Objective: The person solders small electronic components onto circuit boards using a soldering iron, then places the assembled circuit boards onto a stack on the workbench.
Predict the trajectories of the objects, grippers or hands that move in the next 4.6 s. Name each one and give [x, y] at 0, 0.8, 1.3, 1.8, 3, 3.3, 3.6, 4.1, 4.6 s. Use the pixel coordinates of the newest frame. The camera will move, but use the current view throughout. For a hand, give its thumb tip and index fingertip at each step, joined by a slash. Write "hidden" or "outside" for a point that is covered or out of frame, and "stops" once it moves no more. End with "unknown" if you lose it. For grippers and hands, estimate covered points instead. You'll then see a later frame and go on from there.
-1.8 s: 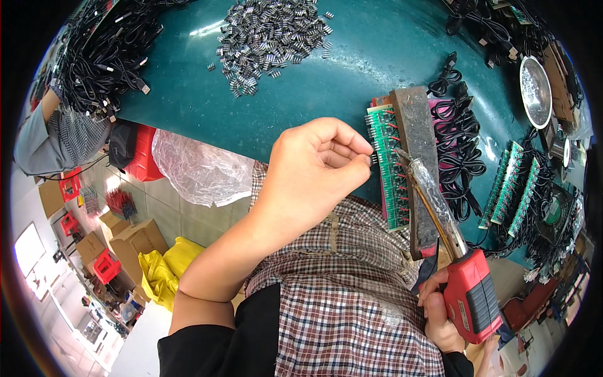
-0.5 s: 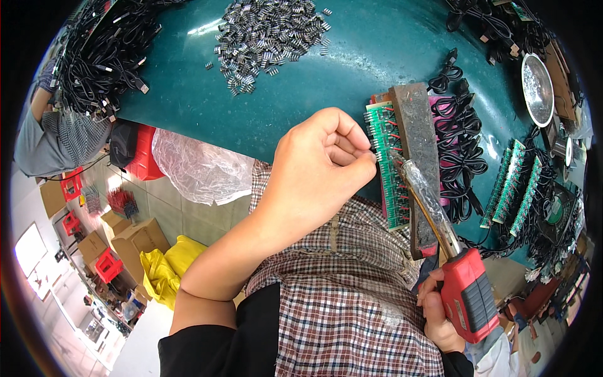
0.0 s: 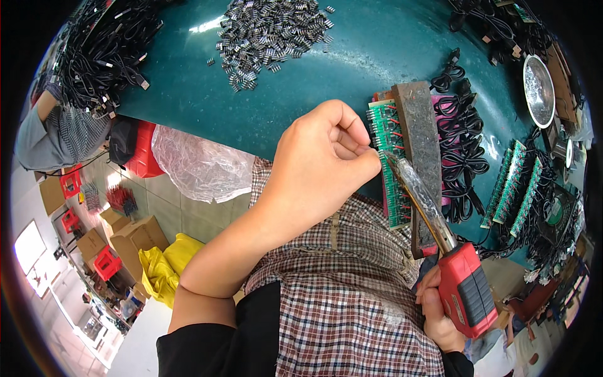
left hand: [373, 155]/[360, 140] [370, 153]/[356, 139] [369, 154]/[355, 140] [371, 154]/[357, 141] [323, 50]/[316, 45] [324, 54]/[315, 55] [344, 107]/[344, 100] [364, 160]/[365, 148] [371, 166]/[364, 153]
right hand: [419, 293]/[422, 283] [419, 293]/[422, 284] [418, 294]/[427, 286] [421, 294]/[427, 286] [417, 292]/[435, 282] [422, 293]/[434, 283] [418, 299]/[425, 291] stops

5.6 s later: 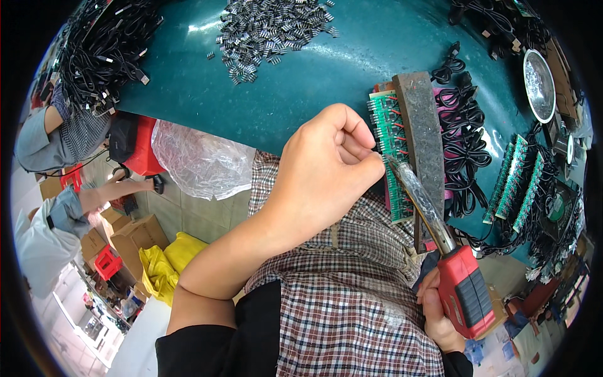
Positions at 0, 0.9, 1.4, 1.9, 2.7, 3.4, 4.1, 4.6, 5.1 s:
red and black soldering gun: [455, 265] [458, 267] [460, 268] [453, 269] [466, 274] stops
left hand: [375, 158]/[363, 144] [375, 157]/[361, 144] [376, 156]/[361, 143] [376, 155]/[361, 143] [289, 28]/[299, 15] [313, 79]/[316, 68] [343, 140]/[354, 126] [369, 166]/[368, 155] [374, 171]/[363, 158]
right hand: [419, 296]/[424, 281] [419, 300]/[425, 285] [420, 301]/[427, 286] [418, 301]/[425, 286] [430, 292]/[430, 297] [425, 296]/[430, 290] [428, 295]/[432, 291] [421, 300]/[424, 310] [425, 300]/[440, 290]

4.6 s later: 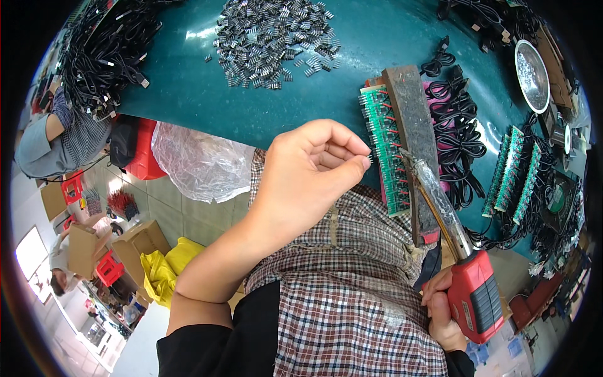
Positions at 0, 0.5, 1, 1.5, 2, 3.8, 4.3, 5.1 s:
red and black soldering gun: [469, 269] [467, 271] [457, 268] [453, 264] [453, 267] [460, 270] stops
small black pin connector: [370, 159] [377, 164] stops
left hand: [363, 161]/[362, 150] [368, 166]/[356, 153] [368, 164]/[355, 152] [369, 165]/[356, 151] [368, 164]/[355, 150] [365, 163]/[353, 147] [302, 72]/[295, 71] [348, 155]/[349, 148]
right hand: [423, 297]/[425, 306] [426, 296]/[441, 286] [423, 296]/[434, 283] [419, 296]/[422, 285] [419, 299]/[424, 286] [424, 298]/[428, 289] [422, 300]/[431, 286] [421, 300]/[425, 291]

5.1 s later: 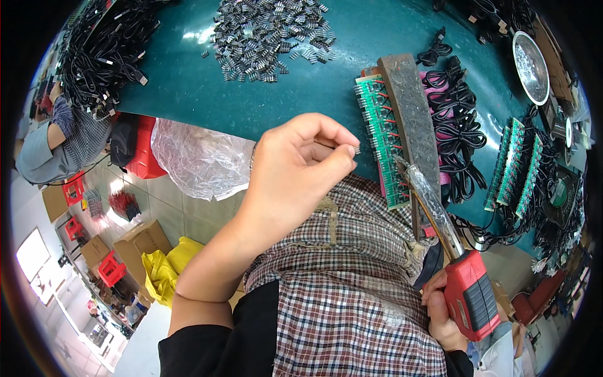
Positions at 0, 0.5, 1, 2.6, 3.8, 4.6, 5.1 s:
small black pin connector: [357, 151] [379, 166] [381, 167] hidden [382, 169] stops
left hand: [348, 148]/[348, 140] [371, 167]/[360, 155] [372, 170]/[358, 153] unknown

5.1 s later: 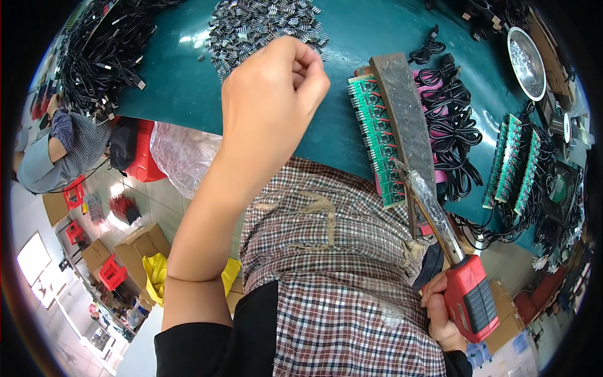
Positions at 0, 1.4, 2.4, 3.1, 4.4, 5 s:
red and black soldering gun: [464, 273] [460, 275] [455, 271] stops
left hand: [312, 70]/[308, 62] [368, 180]/[357, 166] stops

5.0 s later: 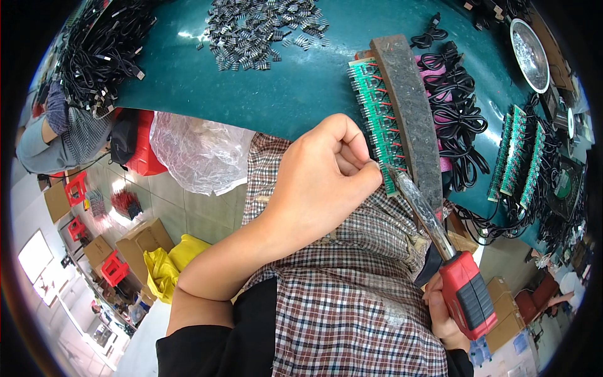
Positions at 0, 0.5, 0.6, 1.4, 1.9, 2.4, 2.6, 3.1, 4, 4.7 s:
red and black soldering gun: [456, 270] [457, 271] [457, 271] [477, 272] [579, 257] [568, 151] [569, 199] [487, 281] [459, 271] [462, 274]
small black pin connector: hidden hidden hidden hidden hidden hidden [342, 124] [375, 176] [384, 177] [386, 177]
left hand: [371, 168]/[357, 157] [371, 168]/[357, 157] [372, 168]/[358, 157] [320, 85]/[314, 80] [293, 46]/[285, 48] [320, 109]/[320, 99] [334, 125]/[332, 117] [368, 179]/[366, 168] [373, 178]/[360, 163] [374, 177]/[361, 162]
right hand: [424, 293]/[432, 283] [425, 300]/[432, 286] [424, 299]/[432, 286] [435, 300]/[439, 286] [541, 260]/[542, 249] [546, 164]/[544, 157] [537, 227]/[541, 206] [445, 313]/[450, 294] [426, 304]/[431, 291] [426, 305]/[431, 292]

